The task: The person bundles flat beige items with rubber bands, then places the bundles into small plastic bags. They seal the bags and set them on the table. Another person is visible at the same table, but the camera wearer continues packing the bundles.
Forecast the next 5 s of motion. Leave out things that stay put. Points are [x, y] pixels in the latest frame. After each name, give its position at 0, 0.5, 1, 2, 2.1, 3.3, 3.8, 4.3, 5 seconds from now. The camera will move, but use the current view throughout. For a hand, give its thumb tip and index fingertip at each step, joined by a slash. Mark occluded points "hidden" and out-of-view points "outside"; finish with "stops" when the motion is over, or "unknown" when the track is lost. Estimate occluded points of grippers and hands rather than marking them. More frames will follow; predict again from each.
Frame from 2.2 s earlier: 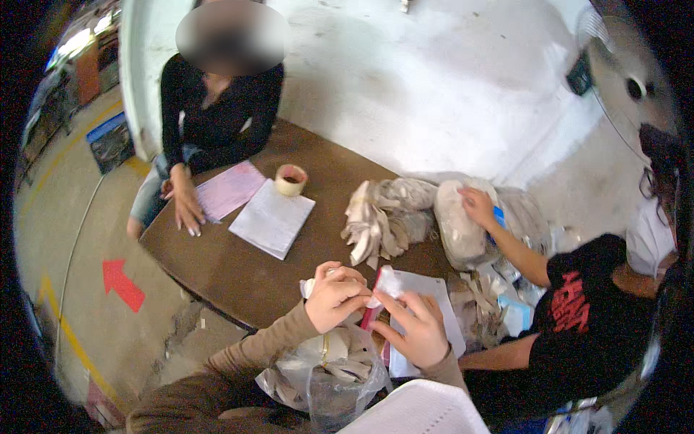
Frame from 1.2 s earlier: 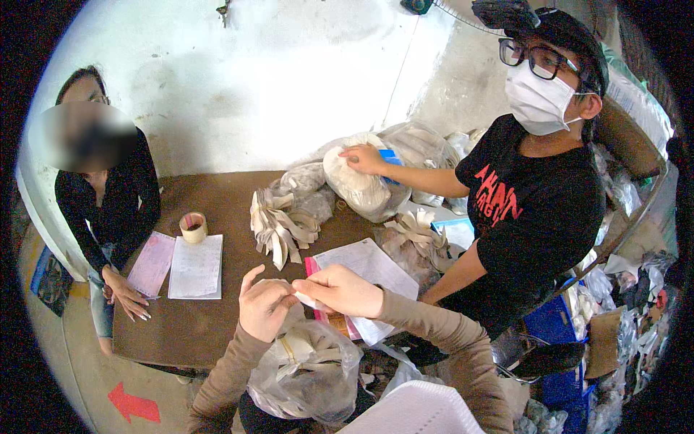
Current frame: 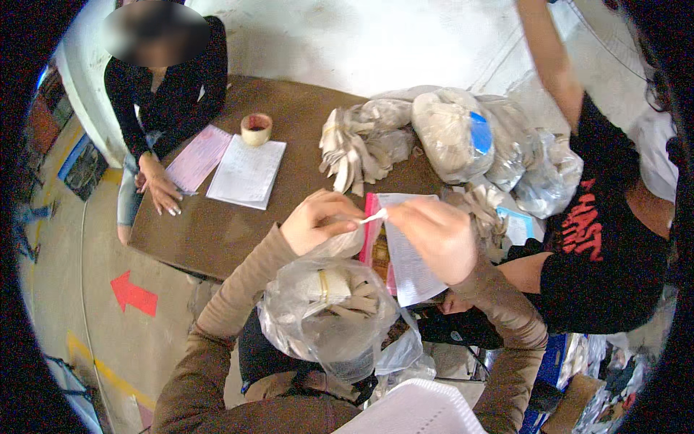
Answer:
small white plastic bag of beige pieces: [342, 241] [338, 234] [334, 233] [338, 244] [339, 244] [331, 244] [331, 240] [324, 239] [330, 233]
left hand: [354, 230]/[358, 218] [349, 217]/[353, 215] [342, 213]/[351, 205] [341, 217]/[343, 213] [343, 218]/[343, 214] [348, 236]/[347, 225] [331, 226]/[334, 215] [330, 223]/[331, 217] [342, 237]/[345, 222]
right hand: [404, 230]/[395, 211] [383, 186]/[375, 179] [355, 222]/[349, 212] [353, 227]/[354, 219] [354, 228]/[354, 221] [356, 234]/[355, 228] [348, 223]/[350, 215] [342, 230]/[344, 219] [360, 224]/[364, 220]

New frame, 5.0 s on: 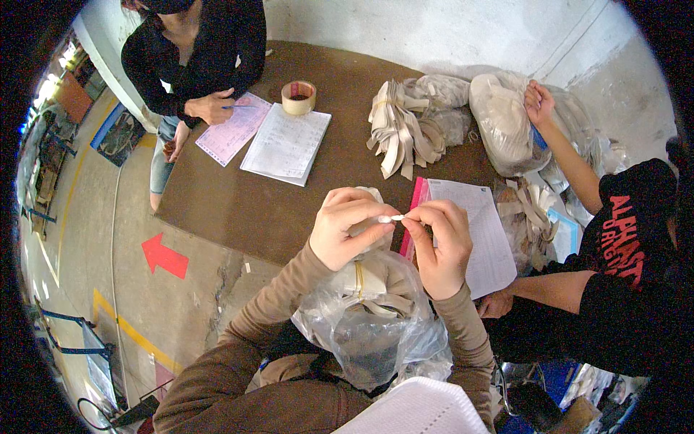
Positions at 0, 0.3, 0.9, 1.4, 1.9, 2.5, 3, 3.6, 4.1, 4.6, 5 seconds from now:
small white plastic bag of beige pieces: [371, 226] [370, 224] [368, 222] [388, 229] [389, 224] [390, 229] [389, 234] [376, 229] [371, 224] [376, 217] [371, 217]
left hand: [385, 231]/[390, 214] [382, 231]/[387, 215] [380, 233]/[382, 220] [375, 236]/[373, 219] [368, 232]/[370, 214] [370, 227]/[375, 213] [367, 220]/[374, 211] [383, 233]/[388, 220] [383, 226]/[384, 214] [375, 221]/[383, 212] [380, 226]/[382, 216]
right hand: [407, 221]/[412, 217] [410, 220]/[416, 212] [398, 229]/[398, 220] [398, 232]/[394, 219] [391, 241]/[388, 227] [380, 226]/[374, 208] [394, 226]/[391, 221] [407, 223]/[407, 214] [399, 210]/[394, 210] [399, 220]/[399, 213] [399, 213]/[400, 209]

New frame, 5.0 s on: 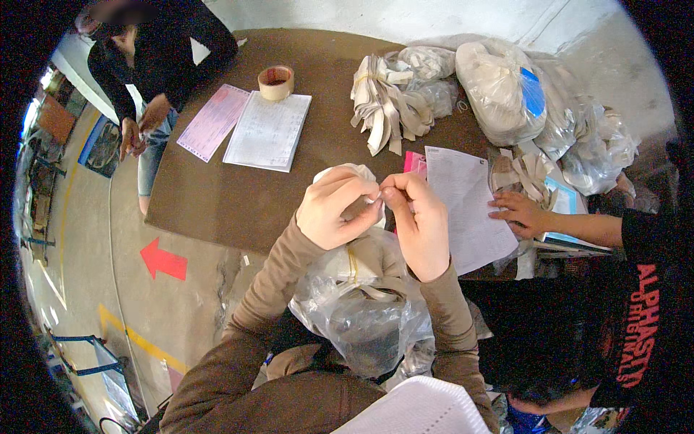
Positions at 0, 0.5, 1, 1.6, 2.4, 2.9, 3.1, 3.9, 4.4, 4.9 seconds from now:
small white plastic bag of beige pieces: [356, 200] [358, 204] [365, 171] [360, 160] [355, 171] [346, 131] [312, 13] [300, 32] stops
large clear plastic bag of beige bundles: [360, 301] [360, 301] [360, 301] [360, 301] [360, 301] [360, 301] [360, 301] [359, 314] [160, 165] [206, 132]
left hand: [370, 207]/[370, 197] [358, 195]/[356, 186] [343, 194]/[313, 139] [352, 207]/[327, 155] [342, 212]/[327, 183] [329, 170]/[308, 144] [314, 50]/[273, 33] [322, 311]/[304, 275] [106, 197]/[69, 187] [248, 186]/[233, 169]
right hand: [388, 192]/[390, 188] [369, 218]/[391, 157] [375, 189]/[386, 166] [433, 348]/[502, 352] [448, 334]/[496, 319] [478, 286]/[483, 272] [457, 280]/[461, 265] [415, 298]/[412, 288] [229, 78]/[228, 63] [279, 137]/[269, 139]

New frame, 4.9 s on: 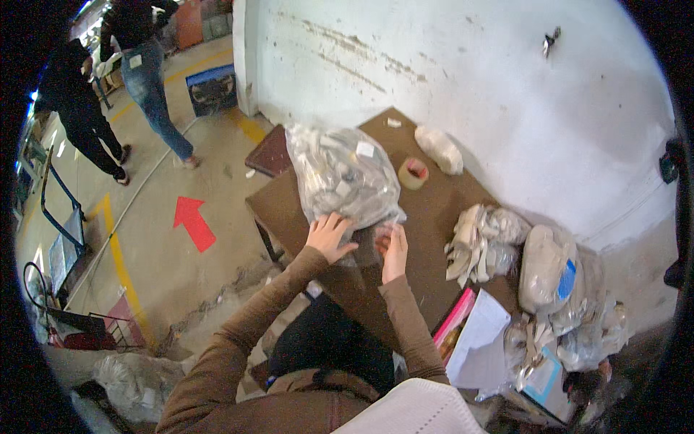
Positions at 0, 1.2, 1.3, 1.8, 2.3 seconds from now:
large clear plastic bag of beige bundles: [345, 179] [351, 193] stops
rubber-banded bundle of beige strips: [470, 245] [469, 242] [462, 239] [443, 247] [436, 256]
left hand: [350, 242]/[348, 222] [376, 267]/[380, 261] [400, 263]/[404, 255] [423, 212]/[425, 209] [429, 228]/[433, 221]
right hand: [398, 226]/[387, 221] [460, 228]/[487, 227] [450, 232]/[475, 229] [475, 242]/[473, 229] [535, 313]/[561, 311]

